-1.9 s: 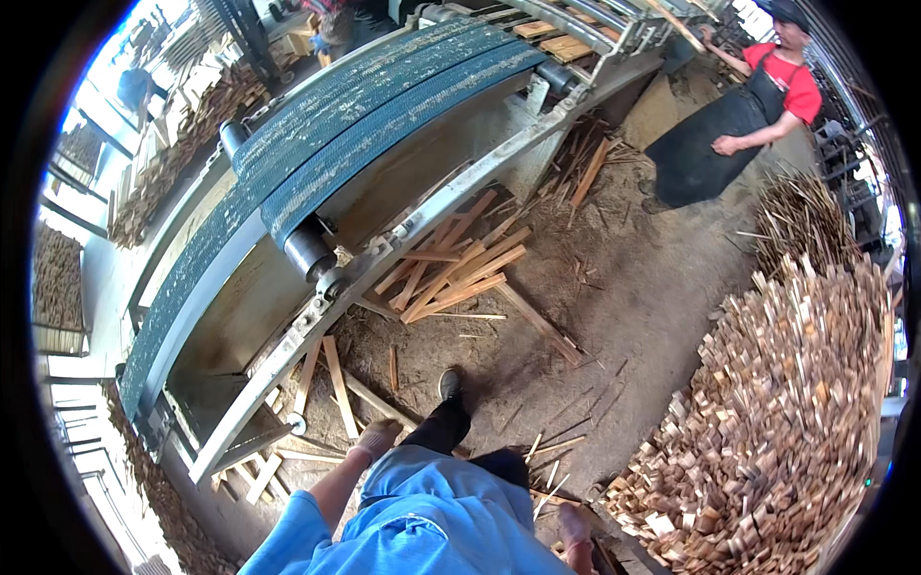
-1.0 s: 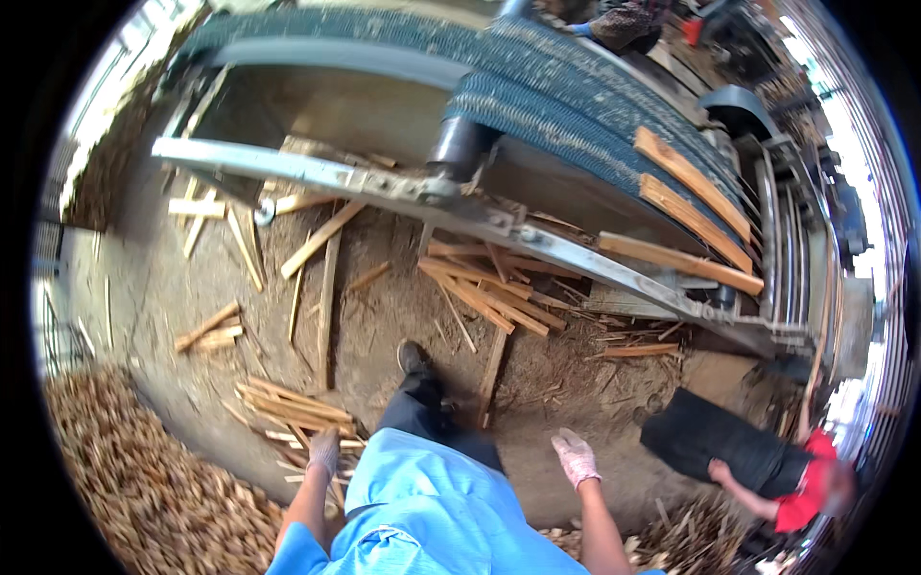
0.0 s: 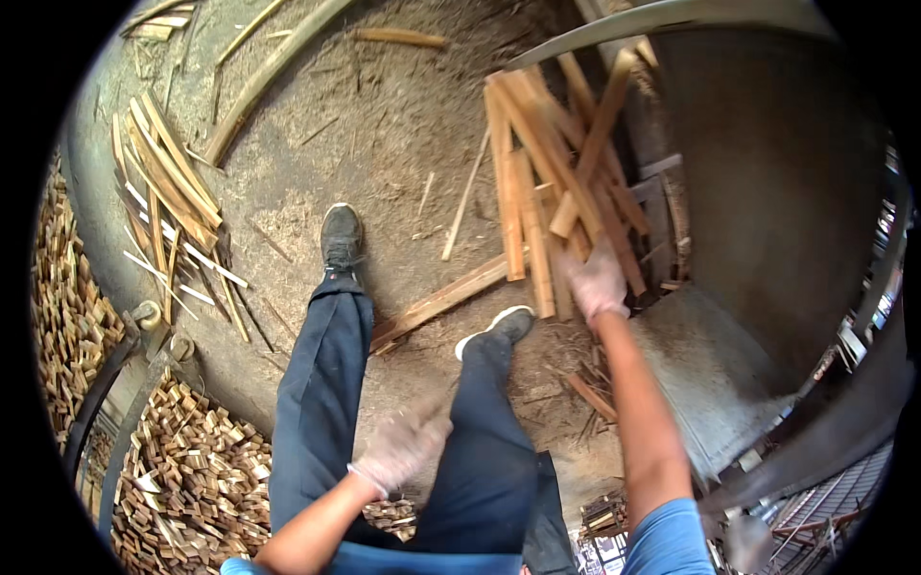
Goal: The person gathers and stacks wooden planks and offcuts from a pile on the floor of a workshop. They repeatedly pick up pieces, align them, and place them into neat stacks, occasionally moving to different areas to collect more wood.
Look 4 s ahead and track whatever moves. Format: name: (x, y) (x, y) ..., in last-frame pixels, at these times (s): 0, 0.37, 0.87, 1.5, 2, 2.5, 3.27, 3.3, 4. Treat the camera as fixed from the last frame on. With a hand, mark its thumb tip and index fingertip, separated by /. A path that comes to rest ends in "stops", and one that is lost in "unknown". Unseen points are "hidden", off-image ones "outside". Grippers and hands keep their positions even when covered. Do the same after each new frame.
bundle of narrow wooden planks: (535, 180) (535, 180) (535, 180) (521, 227) (510, 228) (506, 221) (496, 231) (497, 232) (488, 241)
pair of thin wooden slats: hidden hidden (592, 163) (592, 163) (592, 163) (592, 163) (589, 314) (582, 330) hidden
flat wooden plank: (593, 141) (598, 153) (532, 182) stops
left hand: (438, 428)/(431, 404) (434, 418)/(434, 401) (502, 287)/(467, 262) (522, 248)/(495, 238) (509, 239)/(471, 231) (489, 234)/(466, 237) (491, 233)/(474, 230) (490, 233)/(475, 230) (496, 237)/(493, 240)
right hand: (557, 255)/(599, 233) (573, 196)/(592, 202) (559, 256)/(582, 239) (603, 214)/(614, 209) (601, 242)/(624, 227) (555, 227)/(582, 204) (570, 384)/(588, 379) (567, 390)/(585, 384) (520, 221)/(528, 226)

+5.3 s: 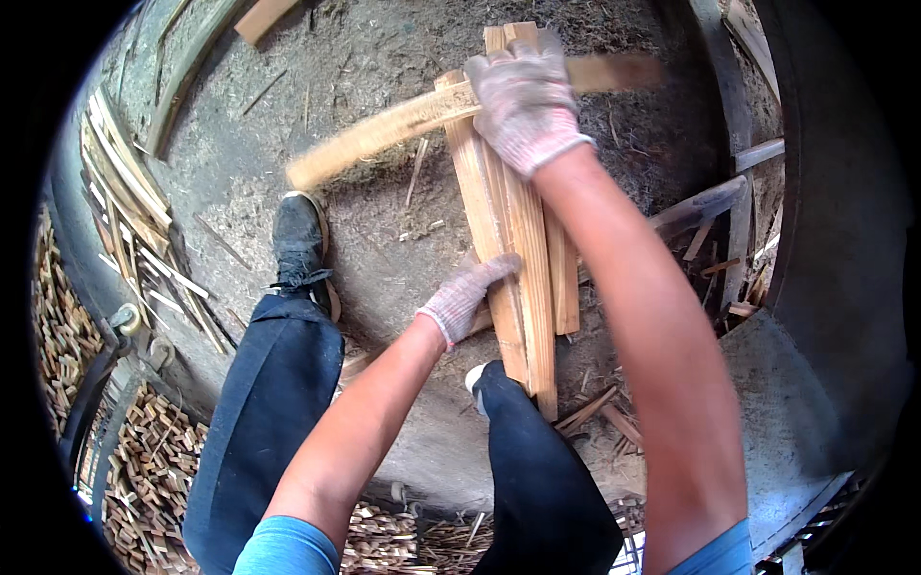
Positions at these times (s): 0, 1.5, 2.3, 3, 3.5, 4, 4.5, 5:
bundle of narrow wooden planks: (511, 237) (485, 399) (566, 548) (578, 565) (555, 569) (556, 551) (536, 558) outside
left hand: (518, 258)/(515, 246) (460, 387)/(479, 385) (525, 567)/(497, 538) unknown
right hand: (482, 109)/(488, 78) (502, 412)/(485, 392) outside/(536, 557) outside/(545, 561) outside/(513, 561) (526, 571)/(507, 547) outside/(493, 559) outside/(389, 560)

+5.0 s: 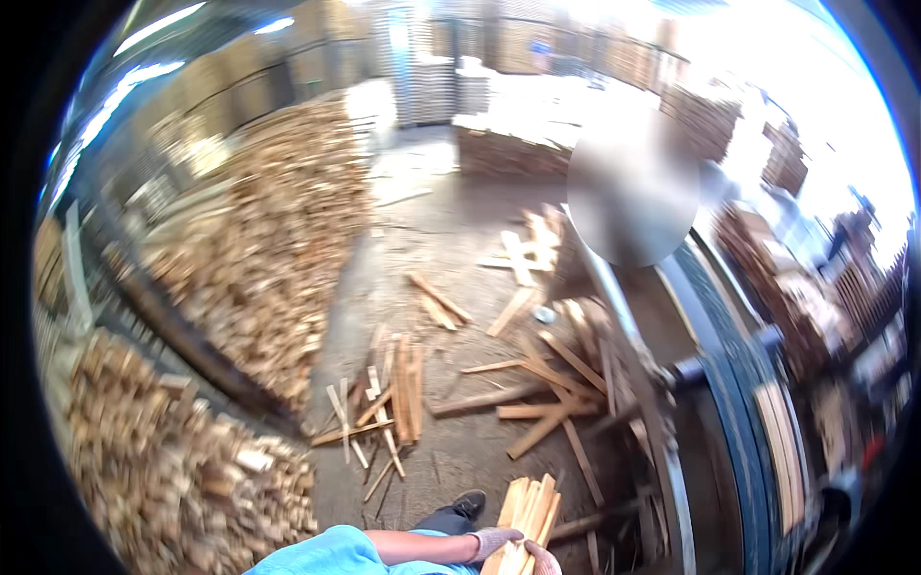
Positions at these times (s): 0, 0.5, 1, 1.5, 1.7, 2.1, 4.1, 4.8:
bundle of narrow wooden planks: (524, 528) (462, 433) (325, 344) (223, 280) (144, 247) hidden hidden hidden
left hand: (525, 534)/(525, 543) (468, 475)/(475, 470) (319, 400)/(324, 378) (226, 362)/(222, 347) (156, 350)/(148, 330) unknown
right hand: (523, 539)/(510, 540) (472, 478)/(481, 463) (344, 395)/(362, 355) (261, 354)/(274, 312) (200, 342)/(217, 292) (44, 336)/(49, 324) unknown

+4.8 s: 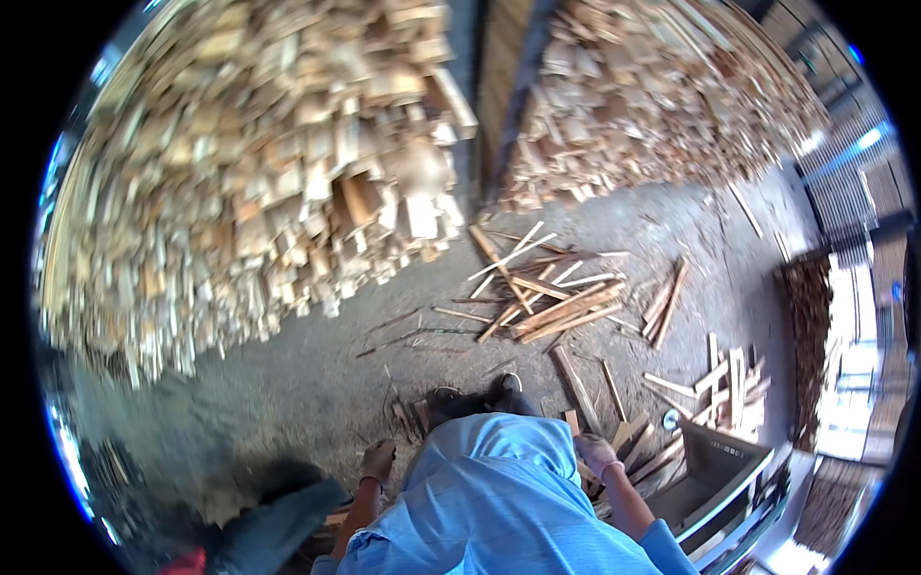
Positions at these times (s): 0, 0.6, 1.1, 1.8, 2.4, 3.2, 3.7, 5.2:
left hand: (394, 440)/(399, 447) (412, 387)/(405, 390) (467, 307)/(464, 312) (578, 301)/(565, 302) (687, 277)/(676, 275) (780, 272)/(772, 270) (781, 257)/(773, 252) (743, 375)/(742, 394)
right hand: (582, 438)/(578, 439) (604, 432)/(600, 434) (546, 486)/(545, 480) (652, 431)/(642, 434) (654, 433)/(647, 430) (724, 367)/(717, 366) (754, 346)/(747, 347) (701, 347)/(686, 356)

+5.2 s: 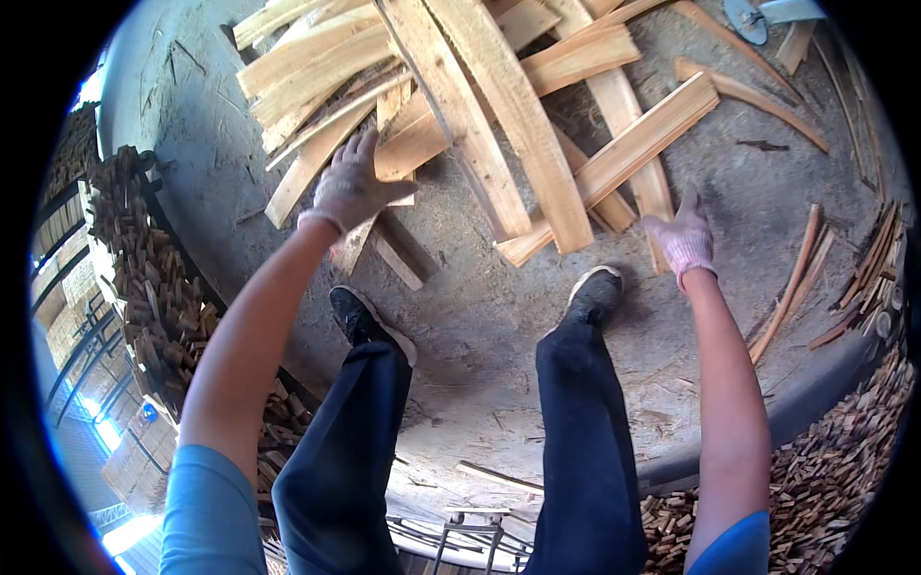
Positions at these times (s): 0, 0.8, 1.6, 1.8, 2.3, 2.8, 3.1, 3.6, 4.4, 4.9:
bundle of wide pale boards: (540, 144) (516, 167) (534, 379) (531, 384) (585, 384) (304, 292) (282, 432) (240, 426) stops
bundle of knotty pale planks: hidden hidden (384, 116) (384, 116) (384, 116) (384, 116) (384, 116) (384, 116) (399, 128) (399, 147)
left hand: (408, 190)/(372, 129) (465, 195)/(441, 189) (476, 461)/(490, 414) (473, 439)/(500, 431) (481, 500)/(518, 457) (206, 542)/(220, 473) (168, 519)/(189, 503) (234, 502)/(203, 452) (395, 181)/(368, 137) (411, 165)/(397, 157)
right hand: (648, 220)/(689, 186) (569, 185)/(598, 192) (525, 439)/(538, 419) (524, 431)/(524, 416) (551, 462)/(558, 427) (169, 491)/(194, 432) (157, 479)/(162, 458) (354, 383)/(389, 361) (513, 206)/(569, 208) (452, 158)/(465, 165)

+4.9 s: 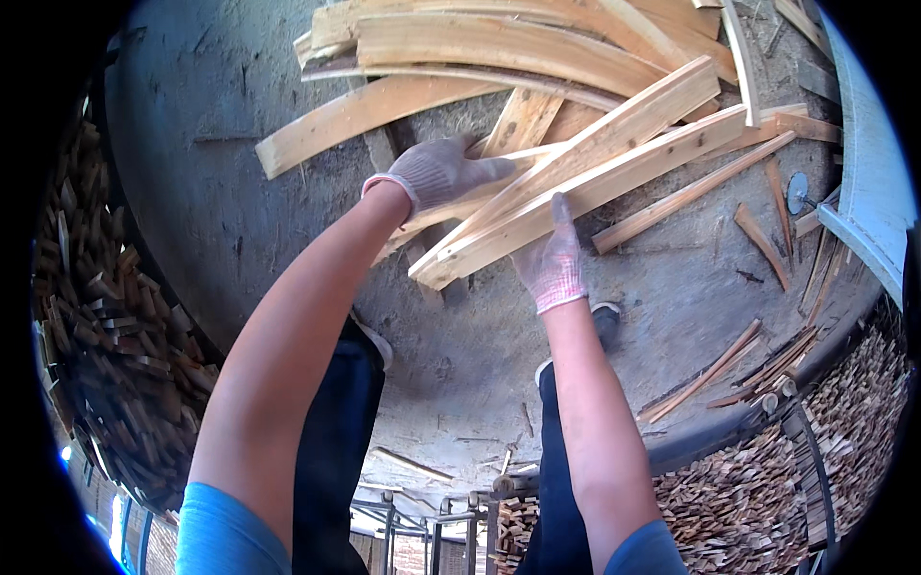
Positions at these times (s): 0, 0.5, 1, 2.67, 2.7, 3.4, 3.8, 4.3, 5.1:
bundle of knotty pale planks: (554, 180) (693, 384) (599, 564) (124, 542) (121, 537) hidden hidden hidden hidden
wide pale plank: hidden hidden hidden hidden hidden (872, 130) (872, 130) (647, 169) (570, 115)
thin wooden strip: (694, 190) (694, 190) (694, 190) (694, 190) (694, 190) (694, 190) (694, 190) (695, 197) (659, 176)
left hand: (510, 177)/(471, 144) (589, 341)/(600, 314) (545, 485)/(567, 476) (162, 544)/(162, 532) (167, 539)/(163, 532) (443, 539)/(418, 494) (481, 391)/(456, 353) (539, 238)/(528, 192) (430, 328)/(416, 271)
right hand: (558, 195)/(535, 189) (664, 318)/(640, 296) (592, 478)/(572, 460) outside/(211, 540) (243, 574)/(239, 527) (620, 306)/(636, 300) (637, 259)/(642, 263) (635, 207)/(657, 220) (610, 142)/(598, 152)

